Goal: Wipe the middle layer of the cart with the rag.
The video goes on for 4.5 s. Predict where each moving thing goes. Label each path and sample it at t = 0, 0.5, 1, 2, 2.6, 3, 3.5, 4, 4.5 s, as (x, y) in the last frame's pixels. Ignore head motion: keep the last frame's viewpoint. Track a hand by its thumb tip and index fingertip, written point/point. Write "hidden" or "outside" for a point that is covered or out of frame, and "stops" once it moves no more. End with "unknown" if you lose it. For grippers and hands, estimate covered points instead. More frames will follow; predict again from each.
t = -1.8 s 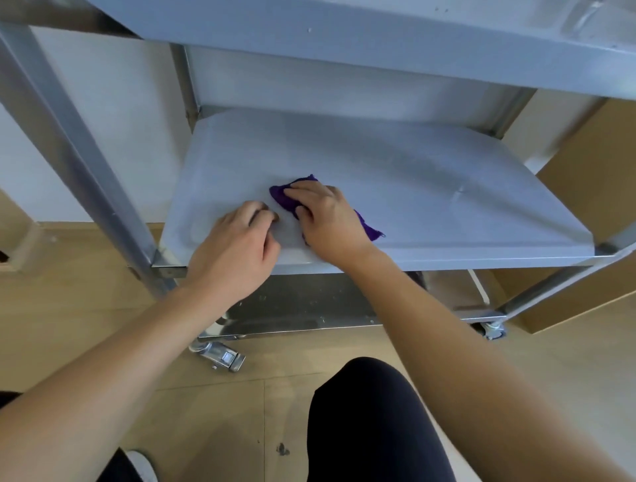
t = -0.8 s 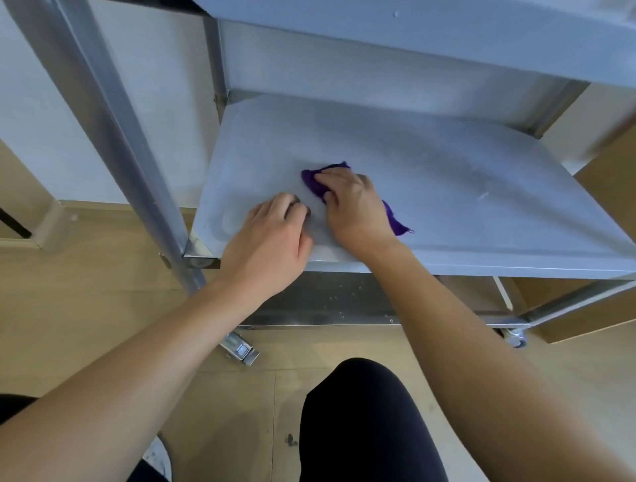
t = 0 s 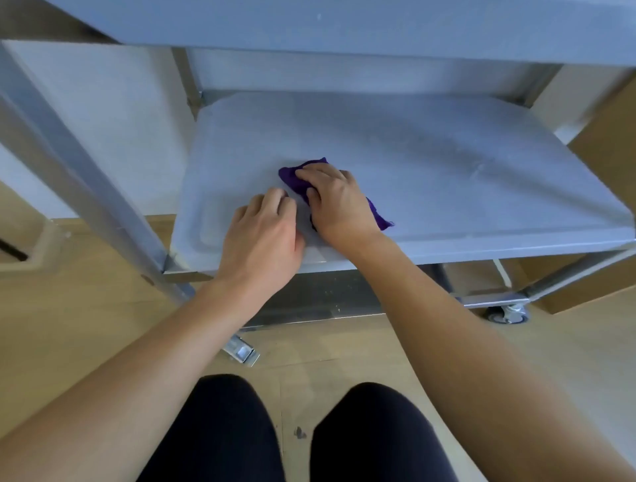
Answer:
purple rag: (299, 179) (417, 170) (445, 176) (502, 175) (579, 190) (518, 184) (505, 175) (499, 168) (483, 160)
left hand: (285, 231)/(283, 221) (412, 209)/(413, 198) (411, 212)/(411, 205) (423, 211)/(420, 206) (497, 218)/(496, 213) (493, 221)/(498, 213) (492, 221)/(495, 214) (490, 220)/(489, 218) (490, 220)/(486, 224)
right hand: (317, 186)/(300, 168) (432, 183)/(420, 168) (462, 186)/(448, 170) (514, 187)/(504, 165) (602, 200)/(582, 184) (539, 193)/(522, 176) (525, 184)/(508, 167) (520, 177)/(502, 161) (502, 170)/(485, 155)

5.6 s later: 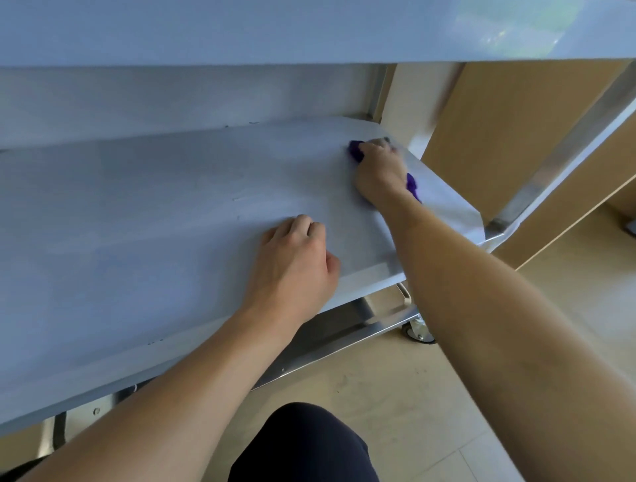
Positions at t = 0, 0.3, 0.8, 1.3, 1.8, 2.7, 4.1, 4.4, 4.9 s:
purple rag: (360, 151) (336, 160) (303, 190) (308, 197) (312, 193) (293, 179) (187, 134) (134, 159) (200, 173)
left hand: (317, 252)/(313, 250) (318, 252)/(314, 241) (324, 252)/(319, 249) (329, 254)/(324, 251) (280, 266)/(279, 258) (162, 277)/(175, 265) (155, 274)/(164, 263) stops
right hand: (370, 160)/(360, 149) (355, 158)/(339, 148) (324, 194)/(304, 184) (329, 204)/(310, 196) (332, 198)/(314, 187) (311, 190)/(301, 172) (199, 147)/(191, 147) (149, 158)/(130, 146) (218, 176)/(203, 166)

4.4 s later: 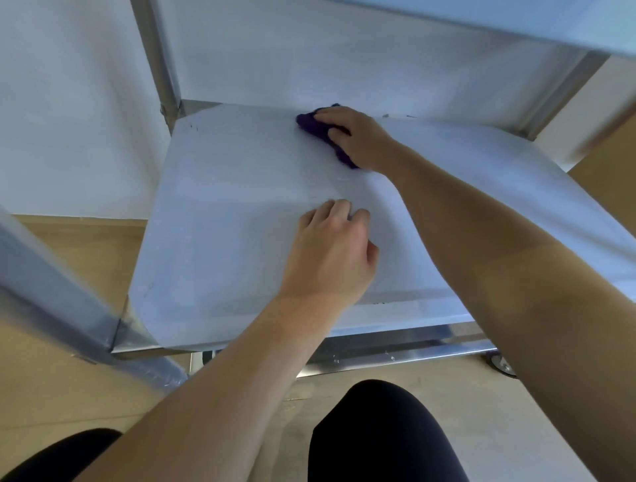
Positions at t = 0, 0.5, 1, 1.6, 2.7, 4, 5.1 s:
purple rag: (321, 128) (380, 154) (421, 218) (358, 201) (296, 154) (259, 131) (171, 123)
left hand: (356, 235)/(356, 226) (360, 238)/(358, 231) (356, 240)/(354, 233) (348, 232)/(341, 231) (333, 234)/(341, 227) (333, 230)/(340, 223) (199, 223)/(201, 215)
right hand: (336, 131)/(320, 117) (399, 161)/(382, 148) (439, 208)/(403, 178) (358, 207)/(345, 179) (305, 141)/(303, 135) (272, 144)/(258, 121) (183, 132)/(163, 109)

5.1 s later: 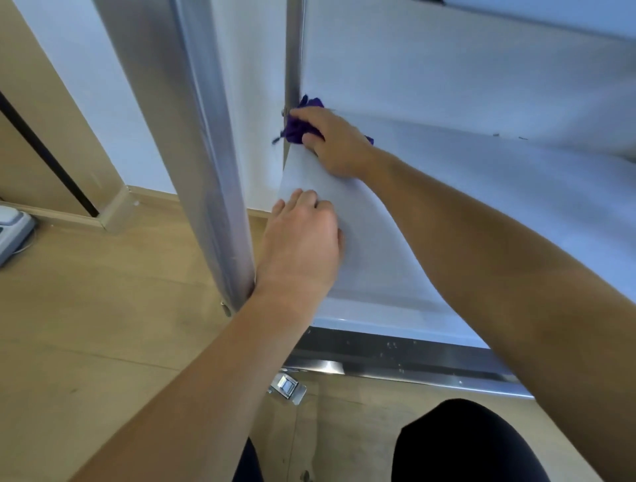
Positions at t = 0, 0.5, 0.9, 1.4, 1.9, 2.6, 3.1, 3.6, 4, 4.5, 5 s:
purple rag: (300, 127) (362, 147) (538, 174) outside outside (558, 167) outside outside outside outside outside
left hand: (325, 218)/(322, 212) (370, 223)/(366, 222) (568, 255)/(564, 260) (597, 278)/(585, 276) (582, 278)/(582, 268) (586, 280)/(586, 269) (582, 277)/(580, 269) (592, 274)/(588, 262) (594, 274)/(591, 262) (601, 274)/(590, 267) (595, 272)/(589, 261)
right hand: (309, 136)/(295, 115) (375, 155)/(368, 128) (550, 186)/(548, 161) outside outside (571, 182)/(558, 159) outside outside outside outside/(634, 251) outside

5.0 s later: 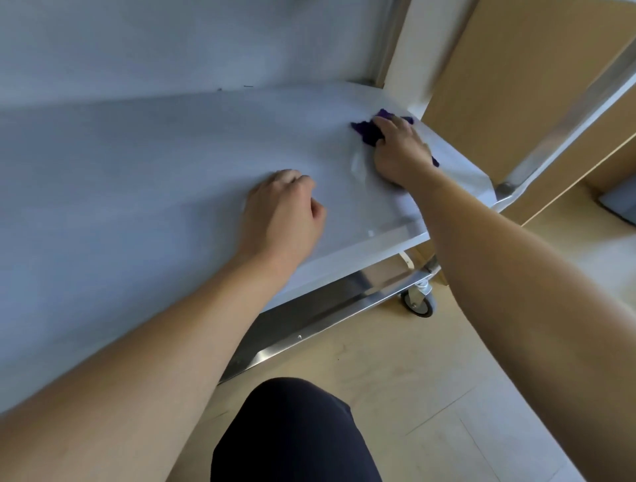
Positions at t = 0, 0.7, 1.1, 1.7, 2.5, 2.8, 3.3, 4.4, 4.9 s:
purple rag: (374, 130) (333, 152) (149, 183) (93, 134) (131, 194) (107, 223) (147, 228) (154, 223) (126, 203)
left hand: (305, 199)/(306, 189) (256, 217)/(259, 207) (129, 254)/(135, 231) (83, 240)/(95, 235) (80, 229)/(94, 221) (55, 225)/(73, 216) (134, 251)/(136, 213) (119, 208)/(117, 186) (96, 255)/(99, 235)
right hand: (380, 141)/(375, 118) (348, 166)/(333, 138) (167, 210)/(143, 169) (106, 149)/(86, 124) (154, 213)/(126, 174) (135, 254)/(95, 191) (191, 224)/(174, 207) (177, 195)/(182, 195) (141, 238)/(171, 224)

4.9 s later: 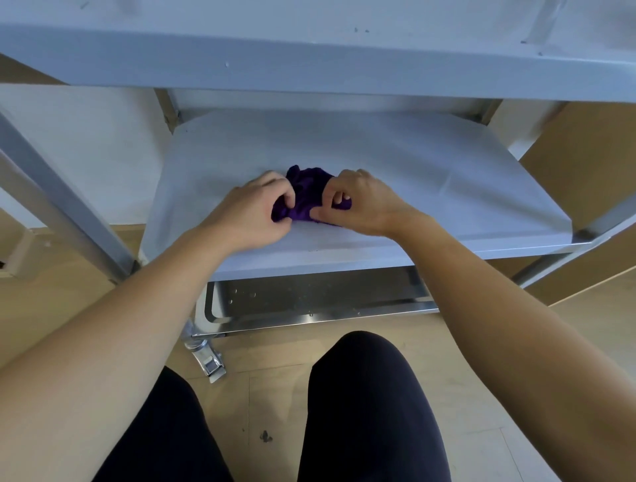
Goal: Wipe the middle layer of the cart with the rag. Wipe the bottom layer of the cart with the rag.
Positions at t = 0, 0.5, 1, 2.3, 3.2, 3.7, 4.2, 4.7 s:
purple rag: (310, 193) (282, 201) (255, 208) (205, 304) (221, 280) (228, 281) (209, 303) (210, 304)
left hand: (287, 221)/(292, 209) (243, 223)/(250, 218) (207, 254)/(217, 254) (205, 353)/(210, 329) (202, 362)/(209, 329) (203, 365)/(209, 330) (203, 370)/(210, 331) (210, 364)/(215, 334)
right hand: (314, 216)/(328, 211) (280, 222)/(278, 189) (255, 216)/(262, 193) (211, 306)/(210, 290) (233, 283)/(230, 267) (239, 283)/(235, 270) (221, 303)/(213, 290) (226, 306)/(221, 289)

